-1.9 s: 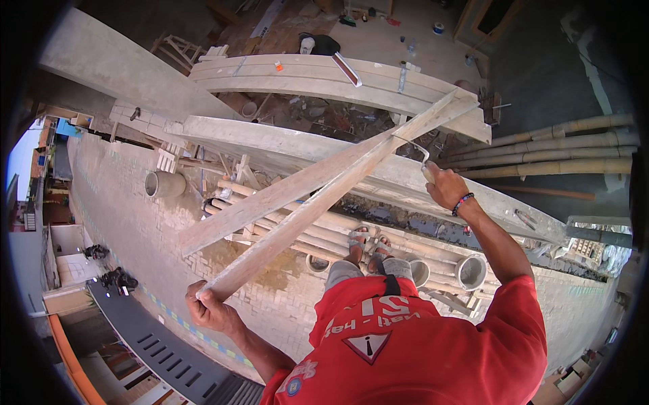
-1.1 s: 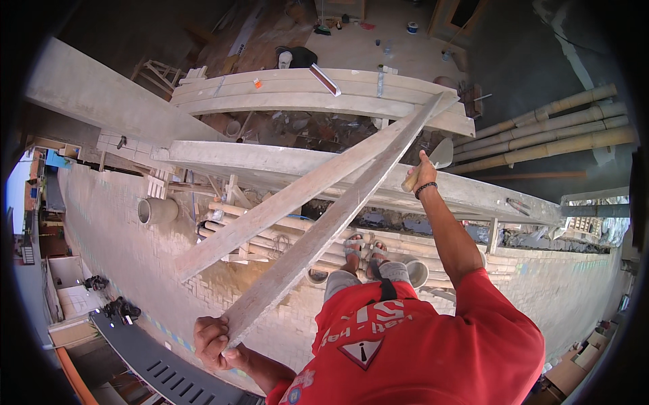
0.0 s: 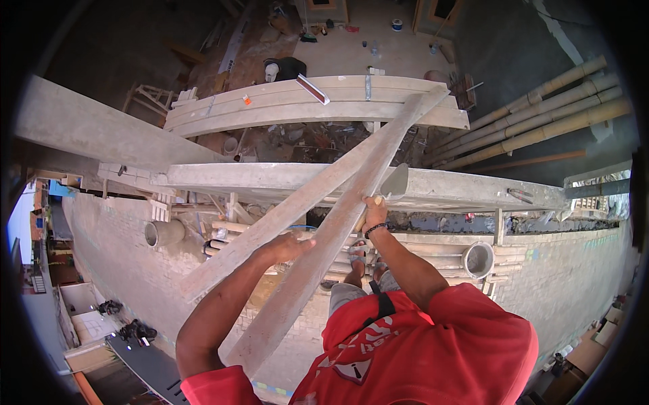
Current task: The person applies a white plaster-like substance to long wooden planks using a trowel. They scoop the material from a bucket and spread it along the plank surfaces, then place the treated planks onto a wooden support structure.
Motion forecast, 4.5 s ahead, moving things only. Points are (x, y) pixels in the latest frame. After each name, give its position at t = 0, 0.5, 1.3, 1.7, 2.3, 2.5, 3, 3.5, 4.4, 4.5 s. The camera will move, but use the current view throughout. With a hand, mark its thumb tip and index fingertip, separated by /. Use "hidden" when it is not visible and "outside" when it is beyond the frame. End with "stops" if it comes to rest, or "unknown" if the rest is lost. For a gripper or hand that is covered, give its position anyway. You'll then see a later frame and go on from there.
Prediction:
long reddish wooden plank: (340, 221) (353, 211) (337, 222) (352, 223) (365, 218) (369, 217) (366, 210) (379, 212) (426, 229) (425, 229)
metal trowel with wooden handle: (391, 187) (393, 193) (378, 191) (402, 170) (415, 170) (428, 160) (427, 151) (447, 142) (516, 148) (517, 151)
left hand: (314, 243)/(298, 238) (329, 239)/(317, 247) (293, 295)/(283, 303) (293, 311)/(283, 320) (292, 320)/(281, 328) (289, 324)/(278, 331) (286, 326)/(275, 332) (277, 335)/(269, 341) (253, 345)/(253, 351) (254, 345)/(254, 351)
right hand: (366, 198)/(371, 194) (391, 222)/(398, 210) (393, 218)/(391, 200) (406, 200)/(407, 184) (431, 195)/(431, 179) (436, 189)/(437, 175) (436, 179)/(438, 165) (450, 170)/(453, 156) (503, 162)/(506, 163) (504, 164)/(507, 166)

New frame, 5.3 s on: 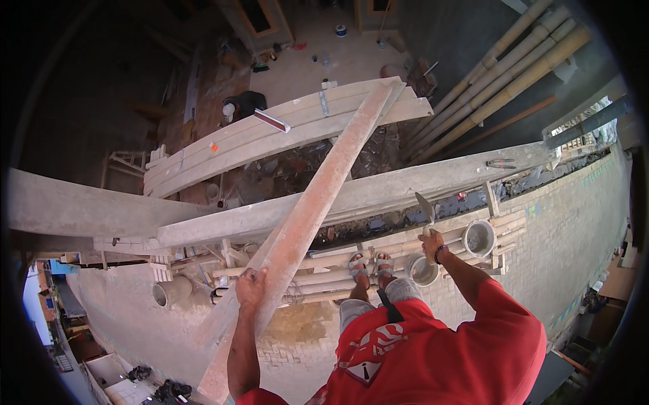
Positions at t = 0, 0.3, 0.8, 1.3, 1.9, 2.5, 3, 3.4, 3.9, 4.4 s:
long reddish wooden plank: (307, 215) (309, 205) (317, 202) (306, 204) (315, 194) (307, 190) (309, 177) (309, 190) (372, 207) (423, 242)
metal trowel with wooden handle: (427, 212) (444, 223) (441, 255) (440, 264) (430, 282) (427, 275) (419, 273) stops
left hand: (265, 271)/(257, 281) (273, 236)/(265, 241) (275, 235)/(268, 242) (276, 229)/(267, 236) (282, 238)/(270, 237) (268, 236)/(262, 241) (260, 236)/(259, 243) (266, 235)/(259, 246) (304, 285)/(291, 291) (323, 304)/(312, 303)
right hand: (418, 237)/(422, 235) (435, 249)/(439, 246) (439, 279)/(441, 279) (438, 287)/(440, 287) (426, 294)/(426, 296) (421, 294)/(424, 288) (428, 287)/(425, 288) (422, 262)/(415, 262) (410, 194)/(395, 192) (444, 229)/(441, 225)

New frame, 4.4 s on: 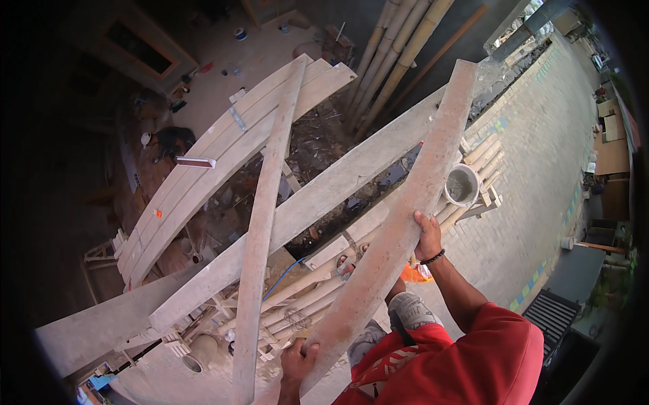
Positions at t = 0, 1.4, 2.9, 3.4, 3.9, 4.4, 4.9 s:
long reddish wooden plank: (398, 238) (426, 250) (412, 269) (418, 254) (403, 244) (395, 247) (286, 252)
long pale wooden plank: (262, 218) (262, 218) (255, 248) (264, 208) (249, 262) stops
left hand: (318, 346)/(307, 346) (318, 299)/(292, 274) (283, 255)/(256, 238) (275, 262)/(251, 245) (388, 286)/(374, 247) (386, 272)/(385, 248) (289, 344)/(277, 328)
right hand: (417, 214)/(412, 207) (451, 209)/(463, 207) (450, 212)/(456, 207) (439, 225)/(439, 222) (428, 213)/(425, 207) (415, 205)/(414, 200) (309, 209)/(306, 196)

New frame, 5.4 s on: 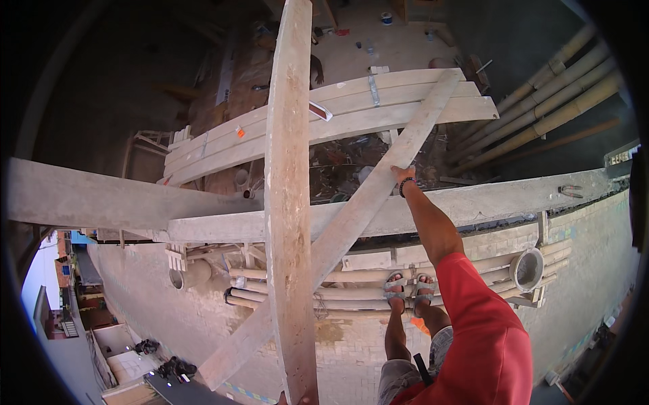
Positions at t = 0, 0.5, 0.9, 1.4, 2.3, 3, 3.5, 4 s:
long reddish wooden plank: (288, 202) (231, 230) (256, 207) (325, 157) (470, 166) (453, 169) (420, 180) (403, 183)
long pale wooden plank: (350, 221) (341, 226) (365, 213) (452, 222) (537, 289) (493, 234) (476, 240) (469, 233)
left hand: (301, 401)/(294, 393) outside outside/(293, 403) (291, 392)/(285, 382) (368, 274)/(363, 250) (419, 200)/(416, 187) (400, 200)/(399, 187) (392, 197)/(391, 184)
right hand: (389, 166)/(405, 167) (384, 162)/(389, 154) (389, 174)/(394, 159) (441, 219)/(445, 192) (512, 288)/(523, 279) (495, 224)/(505, 223) (494, 225)/(503, 218) (499, 209)/(504, 205)

